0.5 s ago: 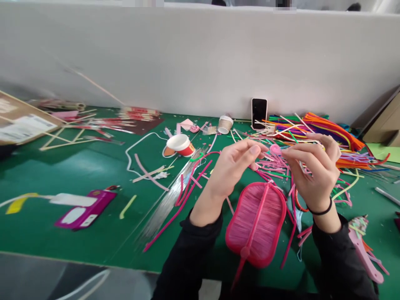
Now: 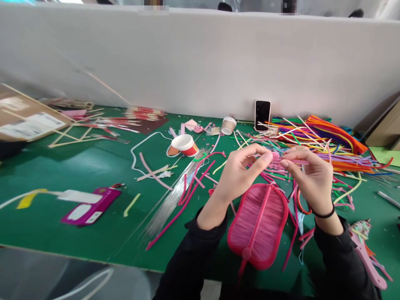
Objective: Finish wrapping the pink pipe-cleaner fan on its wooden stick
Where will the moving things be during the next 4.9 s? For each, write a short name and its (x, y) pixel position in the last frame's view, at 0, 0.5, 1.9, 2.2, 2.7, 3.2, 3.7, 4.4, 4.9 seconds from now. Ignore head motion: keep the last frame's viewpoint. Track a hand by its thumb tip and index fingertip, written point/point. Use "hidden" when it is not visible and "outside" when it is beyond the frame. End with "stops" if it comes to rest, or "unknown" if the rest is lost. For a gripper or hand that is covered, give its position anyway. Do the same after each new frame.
small pink pipe-cleaner piece: (276, 157) (278, 158) (285, 165) (280, 159) (278, 160) (281, 159) (280, 179) (281, 163) (284, 160)
left hand: (273, 154)/(273, 162) (274, 155)/(273, 166) (282, 173)/(279, 177) (276, 158)/(276, 162) (277, 161)/(275, 166) (279, 159)/(277, 163) (281, 181)/(278, 185) (279, 162)/(278, 171) (283, 162)/(281, 166)
right hand: (280, 161)/(282, 163) (280, 160)/(281, 163) (282, 161)/(286, 169) (276, 162)/(276, 161) (273, 162)/(275, 166) (279, 157)/(280, 165) (280, 178)/(282, 184) (279, 164)/(279, 172) (282, 159)/(283, 167)

